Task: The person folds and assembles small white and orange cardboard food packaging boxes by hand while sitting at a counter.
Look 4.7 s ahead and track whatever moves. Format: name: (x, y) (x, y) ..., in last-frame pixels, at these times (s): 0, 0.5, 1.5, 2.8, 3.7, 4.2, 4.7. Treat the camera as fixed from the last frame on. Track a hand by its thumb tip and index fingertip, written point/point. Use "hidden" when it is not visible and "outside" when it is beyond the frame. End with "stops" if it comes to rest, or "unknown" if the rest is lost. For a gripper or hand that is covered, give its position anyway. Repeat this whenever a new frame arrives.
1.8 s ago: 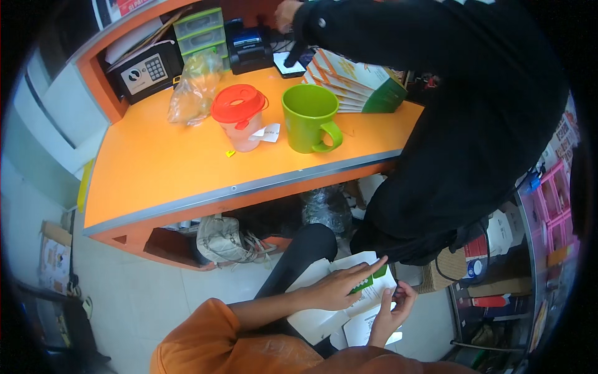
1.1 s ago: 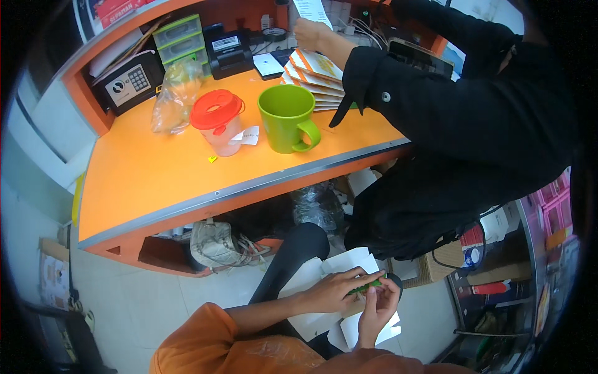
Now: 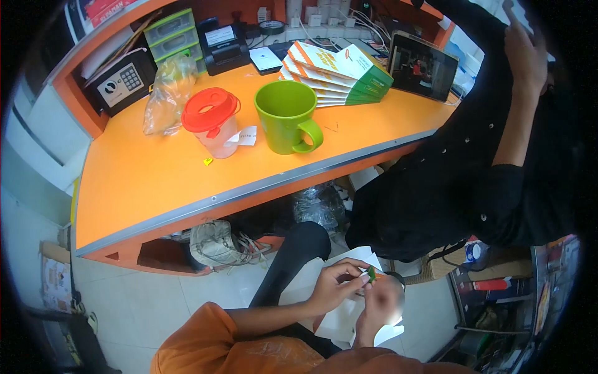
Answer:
white, orange and green cardboard food box: (363, 292) (362, 292) (377, 292) (363, 297) (342, 298) (379, 286) (368, 289)
left hand: (364, 280)/(363, 281) (363, 274)/(361, 280) (374, 286)/(369, 289) (376, 304)/(389, 272) (353, 261)/(336, 271) (356, 277)/(351, 276) (344, 263)/(343, 255)
right hand: (369, 285)/(374, 286) (363, 283)/(370, 283) (373, 292)/(376, 292) (366, 304)/(364, 292) (360, 299)/(372, 278) (371, 299)/(375, 289) (341, 300)/(350, 286)

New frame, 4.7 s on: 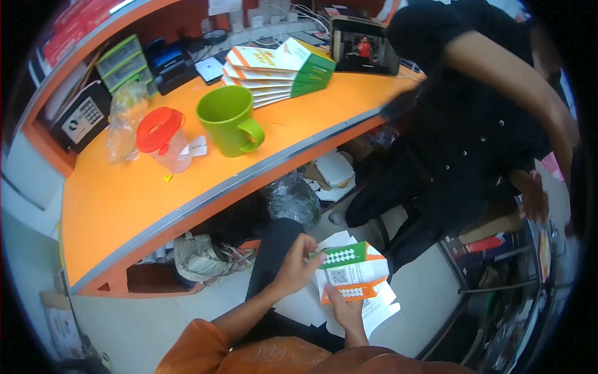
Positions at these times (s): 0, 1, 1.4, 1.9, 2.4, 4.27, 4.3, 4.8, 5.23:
white, orange and green cardboard food box: (351, 273) (385, 240) (371, 232) (370, 231) stops
left hand: (320, 252)/(319, 245) (303, 256)/(300, 243) (296, 270)/(294, 250) (294, 267)/(294, 250) unknown
right hand: (326, 289)/(333, 273) (360, 247)/(366, 241) (359, 238)/(364, 234) stops

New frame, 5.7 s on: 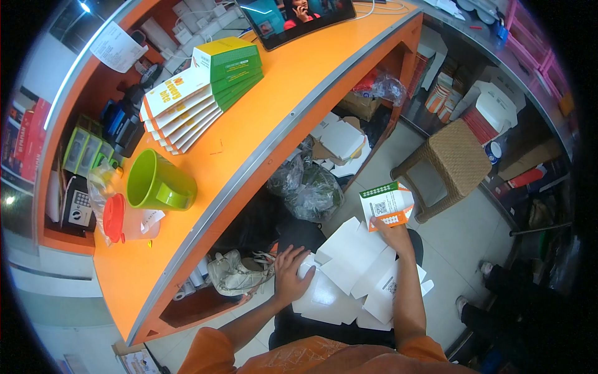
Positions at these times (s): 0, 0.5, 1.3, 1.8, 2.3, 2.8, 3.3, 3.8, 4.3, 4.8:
white, orange and green cardboard food box: (387, 206) (387, 206) (387, 205) (386, 206) (386, 206) (386, 206) (407, 201) (438, 181) (236, 14) (206, 74)

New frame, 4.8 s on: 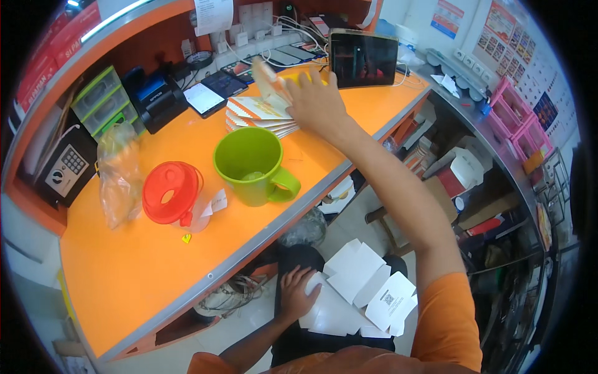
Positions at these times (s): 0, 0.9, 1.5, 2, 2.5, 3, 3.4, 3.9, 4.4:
white, orange and green cardboard food box: (285, 86) (283, 103) (278, 101) (284, 95) (284, 99) stops
right hand: (289, 107)/(289, 84) (219, 146)/(212, 130) (209, 115)/(215, 114) (217, 95)/(220, 98) (218, 106)/(225, 111) (225, 119)/(231, 117) (225, 118)/(232, 118) (227, 117)/(233, 117) (228, 114)/(232, 116)

